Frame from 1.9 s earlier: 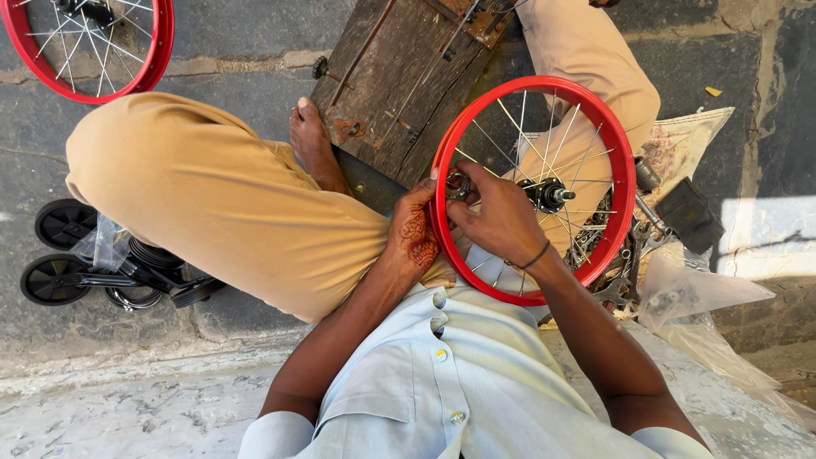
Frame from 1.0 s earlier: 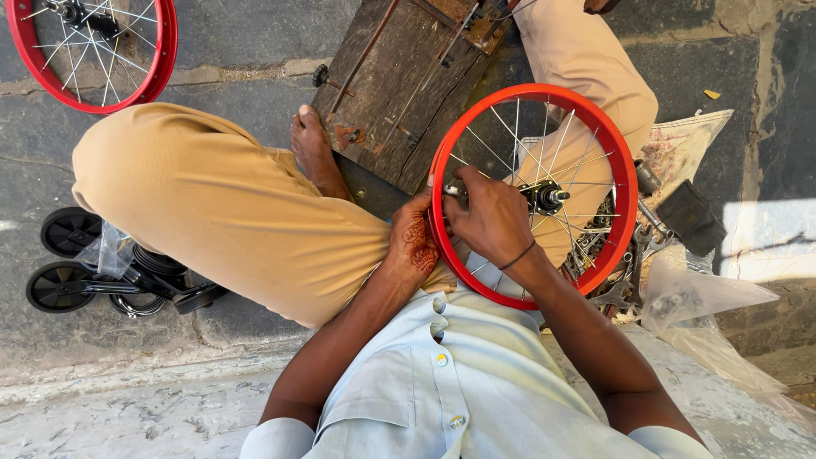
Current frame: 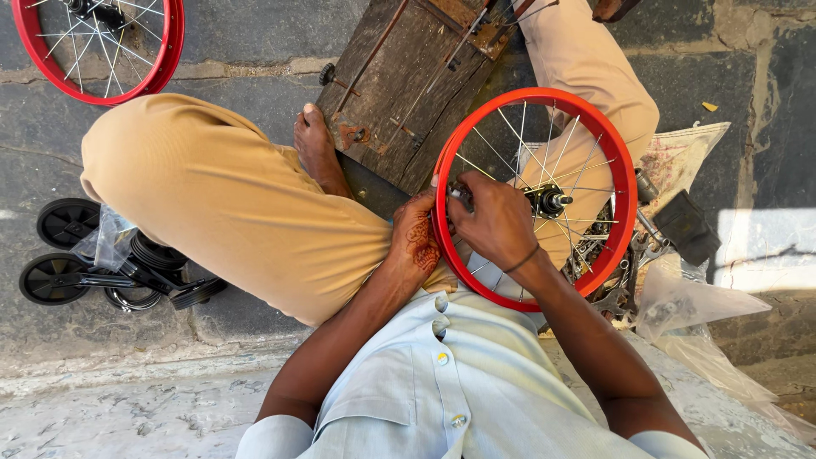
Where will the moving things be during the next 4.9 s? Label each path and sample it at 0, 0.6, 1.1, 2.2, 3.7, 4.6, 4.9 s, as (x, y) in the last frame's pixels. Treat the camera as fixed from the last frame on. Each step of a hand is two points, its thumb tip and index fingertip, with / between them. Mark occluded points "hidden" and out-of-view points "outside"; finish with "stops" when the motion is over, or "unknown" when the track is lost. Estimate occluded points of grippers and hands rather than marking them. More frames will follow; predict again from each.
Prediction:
right hand: (455, 200)/(463, 182) (455, 195)/(470, 172) (451, 195)/(464, 183) (455, 194)/(468, 185) (464, 203)/(469, 179) (470, 182)/(463, 187) (473, 208)/(476, 185)

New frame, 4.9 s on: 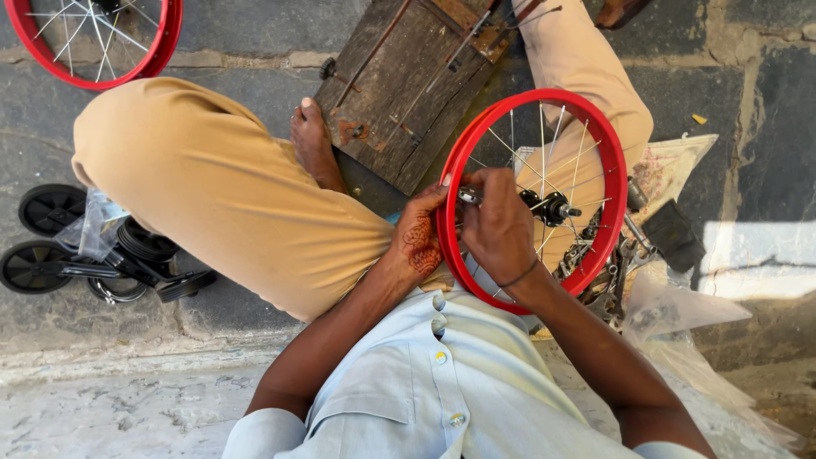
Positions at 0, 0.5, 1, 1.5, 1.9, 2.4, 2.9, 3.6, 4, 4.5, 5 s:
small red spoked bicycle wheel: (535, 203) (535, 201) (535, 201) (536, 206) (535, 197) (524, 186) (529, 191) (533, 193) (530, 196) (531, 196) (528, 202)
round metal spoke wrench: (468, 195) (463, 192) (461, 197) (464, 207) (464, 215) (474, 176) (457, 179) (459, 179) (459, 184) (460, 179) (464, 195)
left hand: (445, 183)/(456, 183) (439, 182)/(452, 186) (436, 183)/(451, 189) (451, 166)/(450, 174) (433, 168)/(438, 186) (426, 170)/(433, 183) (429, 169)/(443, 182) (430, 173)/(442, 180) (433, 175)/(440, 170) (437, 175)/(447, 176) (449, 144)/(451, 168)
right hand: (473, 204)/(477, 180) (463, 195)/(470, 185) (464, 211)/(470, 198) (464, 215)/(468, 204) (458, 220)/(463, 208) (468, 192)/(478, 169) (456, 191)/(460, 169) (452, 194)/(465, 178) (457, 194)/(467, 177) (455, 191)/(461, 164) (462, 198)/(465, 188)

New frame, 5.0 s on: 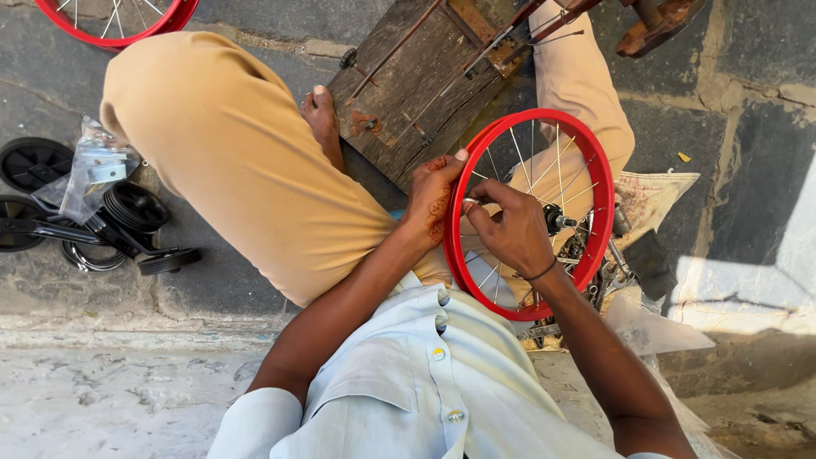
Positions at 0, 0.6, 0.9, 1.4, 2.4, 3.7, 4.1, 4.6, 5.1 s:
small red spoked bicycle wheel: (532, 214) (526, 208) (528, 210) (531, 210) (534, 219) (525, 207) (526, 204) (528, 208) (523, 186)
round metal spoke wrench: (472, 201) (467, 192) (472, 191) (474, 190) (474, 202) (465, 194) (455, 190) (459, 193) (494, 211)
left hand: (460, 150)/(460, 174) (443, 179)/(458, 193) (450, 182)/(459, 193) (449, 176)/(462, 188) (430, 152)/(467, 189) (432, 183)/(451, 183) (429, 183)/(443, 194) (433, 183)/(443, 186) (426, 177)/(436, 187)
right hand: (469, 204)/(473, 195) (468, 201)/(475, 178) (465, 212)/(471, 175) (470, 211)/(480, 202) (463, 216)/(474, 206) (463, 210)/(465, 204) (459, 200)/(466, 186) (455, 203)/(461, 190) (485, 223)/(505, 202)

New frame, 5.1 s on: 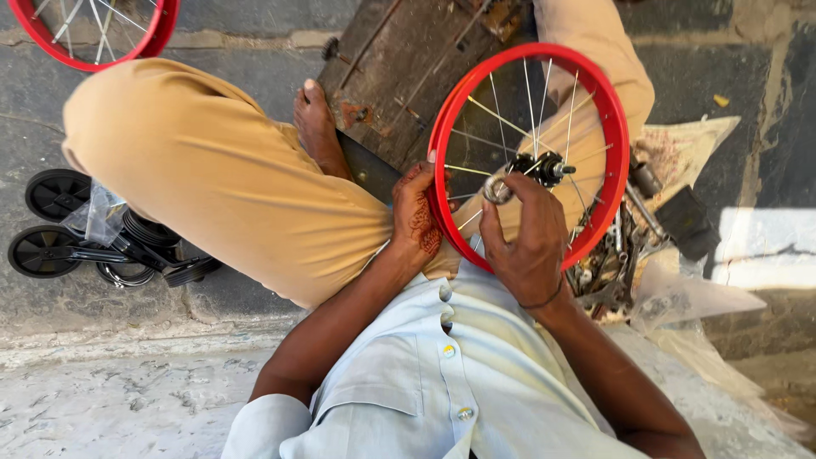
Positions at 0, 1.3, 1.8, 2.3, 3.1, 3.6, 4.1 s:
small red spoked bicycle wheel: (532, 161) (545, 145) (548, 156) (550, 143) (551, 157) (544, 171) (543, 173)
round metal spoke wrench: (497, 190) (470, 153) (475, 163) (495, 156) (478, 139) (475, 151) (475, 149)
left hand: (430, 161)/(441, 171) (442, 149)/(455, 140) (436, 132)/(464, 144) (447, 123)/(455, 137) (442, 134)/(447, 135) (444, 150)/(455, 143) (444, 143)/(456, 150)
right hand: (489, 203)/(508, 179) (475, 160)/(481, 146) (480, 176)/(479, 156) (482, 162)/(497, 155) (475, 168)/(470, 130) (473, 160)/(489, 147) (473, 157)/(485, 145)

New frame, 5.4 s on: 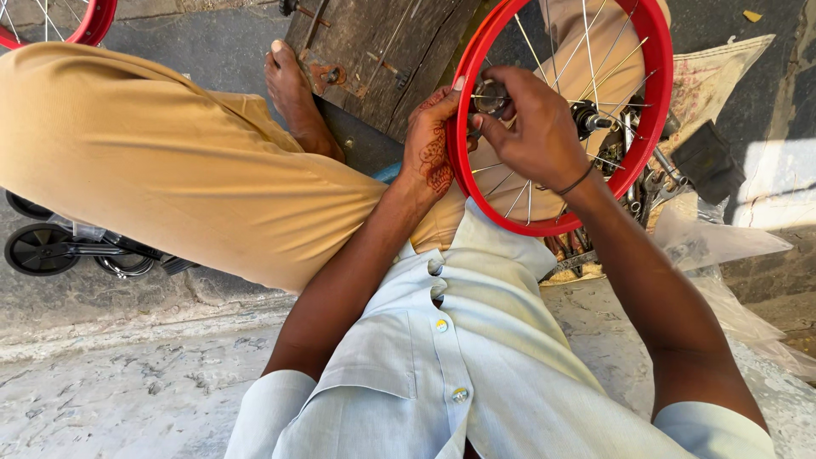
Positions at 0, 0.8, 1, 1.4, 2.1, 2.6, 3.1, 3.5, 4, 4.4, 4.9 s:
round metal spoke wrench: (490, 97) (486, 83) (485, 100) (508, 89) (473, 102) (482, 101) (477, 100) (478, 98) (476, 111) (485, 113) (501, 108)
left hand: (455, 87)/(465, 93) (455, 83)/(475, 87) (458, 89)/(477, 88) (446, 50)/(456, 79) (442, 97)/(461, 106) (451, 95)/(470, 94) (447, 96)/(468, 92) (449, 87)/(460, 92) (448, 97)/(465, 101) (454, 89)/(466, 86) (447, 100)/(453, 111)
right hand: (478, 116)/(491, 74) (481, 116)/(498, 106) (493, 107)/(494, 84) (490, 106)/(506, 100) (479, 99)/(480, 83) (480, 110)/(494, 102) (475, 111)/(493, 80) (473, 112)/(496, 103) (472, 118)/(489, 100) (485, 121)/(491, 110) (511, 108)/(502, 85)

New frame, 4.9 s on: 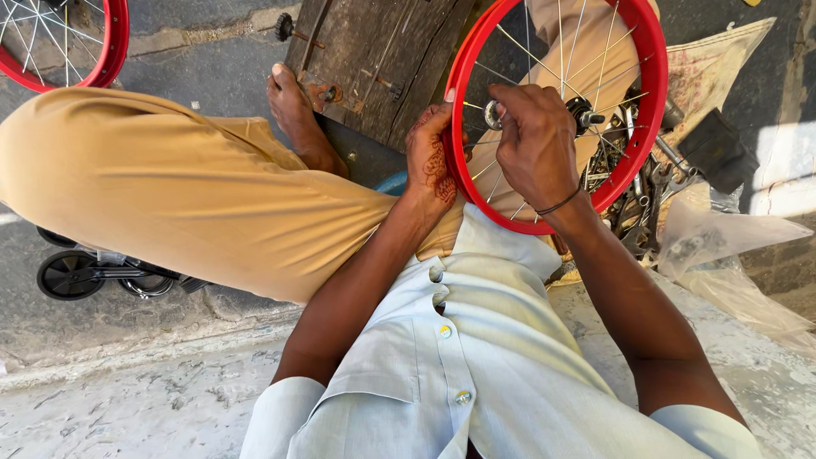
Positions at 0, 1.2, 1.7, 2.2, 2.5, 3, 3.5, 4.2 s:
round metal spoke wrench: (495, 115) (477, 101) (481, 107) (483, 134) (481, 106) (467, 114) (461, 108) (468, 115)
left hand: (443, 108)/(450, 118) (449, 91)/(468, 98) (451, 94)/(458, 97) (432, 98)/(442, 105) (438, 105)/(451, 106) (435, 106)/(452, 120) (433, 105)/(450, 106) (441, 108)/(458, 109)
right hand: (505, 114)/(494, 92) (473, 125)/(485, 95) (471, 124)/(475, 94) (471, 143)/(483, 138) (474, 122)/(487, 96) (462, 142)/(465, 110) (458, 139)/(470, 122) (467, 130)/(479, 118)

